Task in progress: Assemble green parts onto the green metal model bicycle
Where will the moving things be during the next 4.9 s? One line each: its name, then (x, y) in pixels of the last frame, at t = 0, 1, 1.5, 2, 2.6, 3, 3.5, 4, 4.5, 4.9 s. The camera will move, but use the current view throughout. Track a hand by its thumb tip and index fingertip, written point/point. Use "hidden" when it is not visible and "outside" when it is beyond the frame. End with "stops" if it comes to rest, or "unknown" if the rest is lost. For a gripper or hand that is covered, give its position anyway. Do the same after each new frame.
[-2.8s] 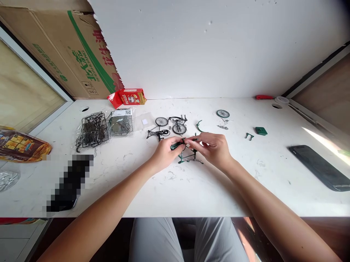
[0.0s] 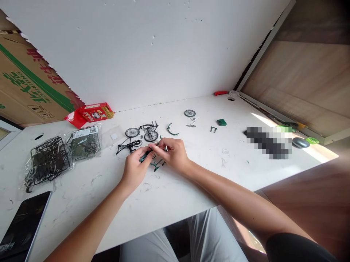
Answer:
green metal model bicycle: (154, 157) (152, 155) (153, 150) (146, 145) (150, 139) (152, 141) (149, 143) (151, 140) (151, 140) (153, 139)
small black screwdriver: hidden hidden (170, 134) (174, 131) (173, 131) (172, 129) (170, 130) (174, 129) (175, 129) (177, 128)
left hand: (155, 151)/(154, 146) (154, 151)/(152, 146) (151, 149)/(152, 145) (140, 143)/(141, 138) (145, 145)/(142, 136) (136, 139)/(147, 140) (139, 139)/(146, 139) (143, 142)/(144, 139) stops
right hand: (150, 145)/(161, 154) (150, 145)/(157, 151) (163, 134)/(163, 140) (163, 131)/(170, 137) (157, 137)/(170, 136) (158, 139)/(171, 136) (156, 139)/(171, 137) (157, 136)/(172, 136) (158, 135)/(174, 135) (159, 134)/(176, 134)

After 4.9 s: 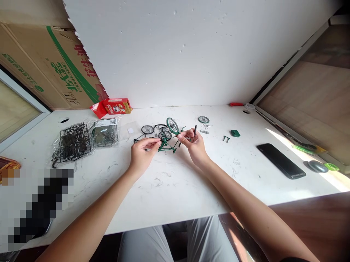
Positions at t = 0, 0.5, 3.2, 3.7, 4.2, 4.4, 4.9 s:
green metal model bicycle: (170, 138) (168, 141) (172, 151) stops
small black screwdriver: (195, 132) (191, 133) hidden hidden (303, 157) (297, 156) (286, 150)
left hand: (161, 142)/(160, 139) (162, 140)/(162, 137) (166, 147)/(167, 148) stops

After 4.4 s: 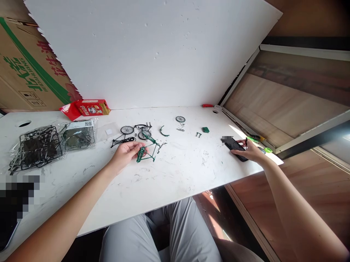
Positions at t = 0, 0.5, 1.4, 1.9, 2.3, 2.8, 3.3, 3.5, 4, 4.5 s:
green metal model bicycle: (149, 147) (149, 147) (141, 142) (140, 146) (140, 147) (142, 145) stops
small black screwdriver: (246, 143) (238, 140) hidden hidden hidden (162, 135) (162, 136) (163, 135) hidden hidden
left hand: (144, 144)/(145, 145) (144, 144)/(144, 145) (135, 135)/(135, 134) (136, 137)/(136, 137) (136, 137)/(136, 137) (135, 139)/(137, 134) (135, 142)/(140, 136) (136, 143)/(141, 139) stops
right hand: (232, 150)/(239, 145) (232, 136)/(233, 142) (141, 144)/(142, 135) (141, 145)/(141, 142) (144, 145)/(138, 142) (143, 146)/(136, 143) (145, 144)/(139, 144) (147, 144)/(140, 145) (150, 141)/(142, 143) (152, 141)/(143, 143)

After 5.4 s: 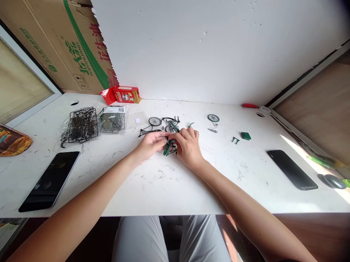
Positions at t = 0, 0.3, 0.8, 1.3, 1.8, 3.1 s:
green metal model bicycle: (171, 140) (172, 141) (172, 142) (172, 140) (172, 138) (167, 133)
small black screwdriver: hidden hidden (195, 134) (184, 135) (187, 134) (208, 127)
left hand: (170, 140)/(173, 134) (172, 141)/(174, 134) (172, 144)/(175, 136) (169, 142)/(172, 136) (168, 139)/(169, 132) (164, 138)/(164, 129)
right hand: (181, 141)/(170, 138) (182, 142)/(170, 137) (177, 142)/(168, 139) (177, 136)/(177, 133) (179, 134)/(181, 137) (195, 131)/(202, 132)

